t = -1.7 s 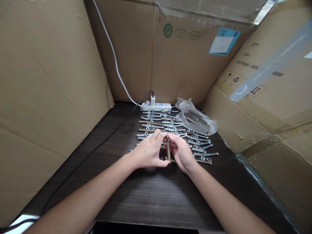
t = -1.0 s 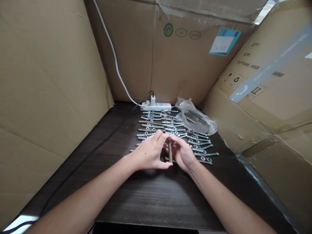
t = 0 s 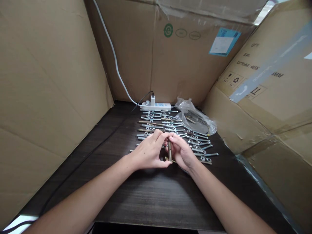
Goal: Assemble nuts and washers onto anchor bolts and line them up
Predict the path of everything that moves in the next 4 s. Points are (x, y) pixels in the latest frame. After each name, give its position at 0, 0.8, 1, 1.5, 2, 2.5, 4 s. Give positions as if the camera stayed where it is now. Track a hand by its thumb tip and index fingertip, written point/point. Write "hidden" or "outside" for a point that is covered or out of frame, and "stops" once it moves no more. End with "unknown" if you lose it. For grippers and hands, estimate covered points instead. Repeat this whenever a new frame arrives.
brass anchor bolt: (170, 150) (169, 148) (167, 146) (167, 146) (167, 146) (166, 145) (170, 137)
left hand: (169, 162)/(173, 136) (168, 160)/(171, 136) (167, 158)/(168, 134) (167, 158)/(168, 134) (166, 158)/(168, 135) (167, 157)/(167, 134) (167, 145)/(162, 149)
right hand: (171, 137)/(168, 136) (173, 135)/(167, 135) (177, 133)/(171, 134) (180, 132)/(171, 135) (180, 132)/(170, 136) (182, 132)/(174, 134) (178, 131)/(180, 129)

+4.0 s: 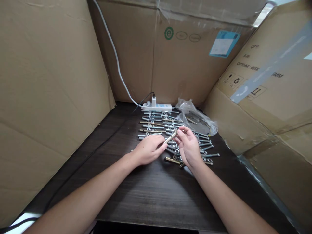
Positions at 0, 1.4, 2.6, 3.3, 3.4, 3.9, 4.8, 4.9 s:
brass anchor bolt: (171, 137) (172, 138) (190, 121) (190, 124) stops
brass anchor bolt: hidden hidden hidden (140, 153) (138, 152) (147, 147) (154, 141) (153, 137)
left hand: (167, 145)/(163, 149) (168, 145)/(164, 149) (164, 143)/(165, 147) (139, 151)/(141, 149) (138, 155)/(140, 151) (144, 149)/(144, 149) (154, 146)/(156, 145) (153, 142)/(154, 142)
right hand: (179, 131)/(180, 129) (179, 131)/(173, 128) (192, 123)/(192, 124) (160, 149)/(158, 149) (159, 151)/(157, 150) (157, 150)/(156, 150) (153, 158)/(157, 133) (154, 156)/(157, 133)

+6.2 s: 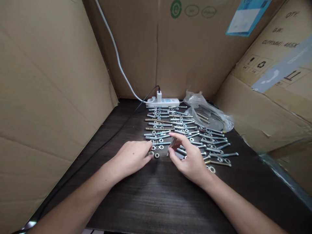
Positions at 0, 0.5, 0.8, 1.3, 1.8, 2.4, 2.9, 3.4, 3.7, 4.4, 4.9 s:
brass anchor bolt: (171, 147) (172, 147) (171, 147) (171, 147) (170, 147) (171, 146) (170, 147) (172, 145) (171, 146) (174, 150) (175, 156)
flat metal washer: (151, 154) (150, 155) (150, 157) (150, 157) hidden hidden hidden (162, 149) (161, 150) (162, 147) (164, 151)
left hand: (152, 155)/(150, 155) (151, 157)/(150, 155) (151, 158)/(149, 157) (151, 158)/(148, 157) (146, 157)/(151, 157) (147, 162)/(154, 159) (151, 162)/(157, 161) (164, 147)/(164, 150) (160, 151)/(166, 148) (164, 148)/(164, 143) (167, 153)/(167, 145)
right hand: (172, 150)/(169, 134) (172, 150)/(170, 135) (172, 151)/(169, 136) (172, 150)/(170, 137) (171, 150)/(169, 137) (171, 150)/(169, 137) (171, 151)/(169, 138) (173, 151)/(173, 138) (173, 150)/(174, 138) (169, 157)/(171, 146) (168, 158)/(165, 151)

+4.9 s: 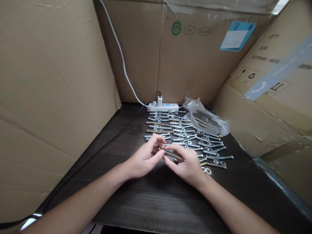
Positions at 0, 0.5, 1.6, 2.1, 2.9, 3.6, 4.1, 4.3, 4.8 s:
metal hex nut: (156, 156) (156, 156) (163, 149) (162, 149) (160, 149) (159, 149) (162, 149) (161, 147) (147, 151)
left hand: (166, 151)/(166, 145) (156, 158)/(159, 157) (164, 150)/(165, 149) (165, 145)/(163, 149) (160, 150)/(165, 139) (159, 153)/(163, 143) (164, 151)/(164, 152) (162, 149)/(163, 147) (151, 154)/(147, 152)

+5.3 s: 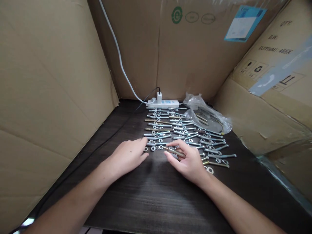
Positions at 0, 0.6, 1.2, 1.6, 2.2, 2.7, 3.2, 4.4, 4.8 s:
brass anchor bolt: (175, 152) (172, 154) (175, 154) (173, 152) (173, 152) (173, 153) (174, 154) (205, 115) (205, 117)
metal hex nut: (146, 150) (160, 148) (163, 148) (162, 147) (162, 147) (161, 148) (164, 150) hidden hidden
left hand: (147, 154)/(145, 150) (161, 151)/(160, 148) (165, 149)/(164, 148) (165, 150)/(165, 145) (163, 151)/(166, 151) (159, 149)/(163, 147) (164, 149)/(161, 159) (149, 135)/(152, 142) (143, 141)/(146, 143)
right hand: (167, 154)/(168, 149) (166, 156)/(166, 150) (166, 156)/(166, 149) (166, 155)/(166, 149) (165, 155)/(166, 149) (165, 156)/(166, 150) (165, 156)/(167, 151) (206, 115)/(205, 116) (183, 129)/(181, 130)

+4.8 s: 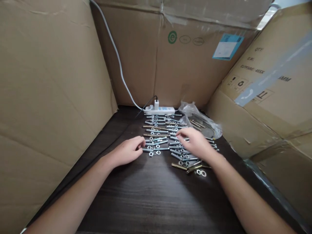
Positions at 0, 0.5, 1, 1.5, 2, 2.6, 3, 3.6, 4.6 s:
silver bolt: (156, 150) (155, 148) (158, 150) (157, 147) (161, 154) (163, 154) (163, 151) (163, 153) (162, 148)
left hand: (142, 147)/(145, 148) (148, 149)/(147, 149) (157, 152)/(156, 152) (151, 144)/(152, 146) (147, 135)/(147, 137) (153, 147)/(152, 150) (155, 153)/(156, 154) (152, 142)/(153, 149) (155, 147)/(154, 151)
right hand: (179, 136)/(177, 136) (165, 149)/(164, 149) (165, 154)/(157, 145) (163, 153)/(157, 146) (160, 155)/(159, 155) (162, 155)/(163, 158) (162, 151)/(162, 153) (160, 154)/(157, 154) (160, 150)/(158, 150)

